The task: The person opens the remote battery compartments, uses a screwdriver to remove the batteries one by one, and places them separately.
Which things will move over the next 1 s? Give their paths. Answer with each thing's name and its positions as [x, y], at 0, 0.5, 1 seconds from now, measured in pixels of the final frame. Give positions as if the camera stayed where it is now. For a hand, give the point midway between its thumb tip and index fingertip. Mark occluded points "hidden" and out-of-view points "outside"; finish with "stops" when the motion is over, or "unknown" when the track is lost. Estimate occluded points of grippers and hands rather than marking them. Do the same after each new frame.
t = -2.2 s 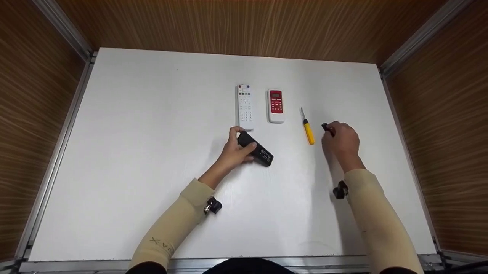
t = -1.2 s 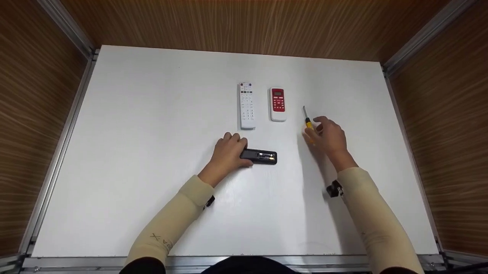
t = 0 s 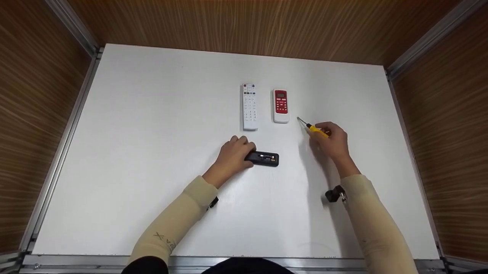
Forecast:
yellow-handled screwdriver: [313, 129] [316, 130] [296, 141]
right hand: [318, 128] [323, 124] [300, 136]

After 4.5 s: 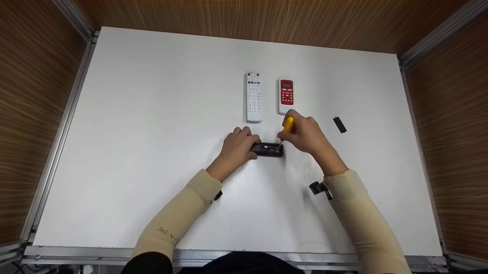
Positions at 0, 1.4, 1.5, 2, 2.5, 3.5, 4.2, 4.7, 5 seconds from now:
yellow-handled screwdriver: [285, 133] [285, 133] [286, 130] [295, 132] [287, 133] [295, 137] [279, 137] [301, 134] [291, 145]
right hand: [285, 128] [286, 126] [287, 124] [294, 126] [288, 127] [296, 131] [280, 132] [301, 129] [293, 141]

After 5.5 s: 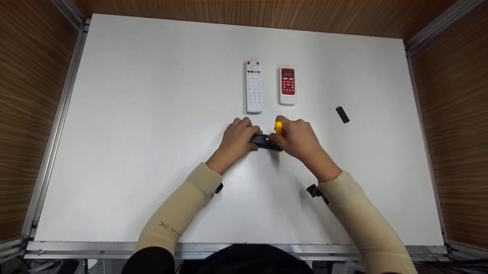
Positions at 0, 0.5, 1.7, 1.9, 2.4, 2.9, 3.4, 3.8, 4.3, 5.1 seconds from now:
yellow-handled screwdriver: [278, 132] [295, 123] [290, 143] [288, 146] [290, 143] [278, 160] [281, 157] [284, 151] [292, 148] [296, 148]
small black and gold battery: [273, 142] [273, 142] [273, 142] [273, 142] [273, 142] [273, 142] [275, 140] [275, 139] [282, 124] [288, 109]
right hand: [280, 131] [294, 121] [289, 141] [289, 142] [290, 140] [278, 155] [281, 153] [282, 147] [290, 143] [295, 143]

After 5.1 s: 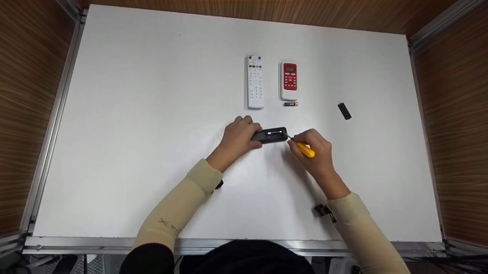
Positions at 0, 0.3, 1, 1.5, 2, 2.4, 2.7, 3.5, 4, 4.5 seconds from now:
black remote control: [265, 136] [265, 136] [267, 137] [267, 137] [267, 137] [267, 137] [267, 137] [264, 138] [253, 139] [246, 136]
yellow-handled screwdriver: [298, 145] [296, 146] [290, 152] [281, 156] [278, 158] [286, 153] [287, 152] [310, 142] [312, 143] [314, 139]
small black and gold battery: [274, 132] [274, 132] [274, 132] [274, 132] [276, 136] [265, 120] [263, 110] stops
left hand: [266, 137] [266, 137] [267, 138] [268, 136] [267, 136] [268, 136] [267, 137] [264, 137] [254, 135] [270, 146]
right hand: [297, 140] [294, 142] [290, 149] [280, 151] [277, 153] [283, 149] [285, 148] [307, 140] [310, 140] [315, 138]

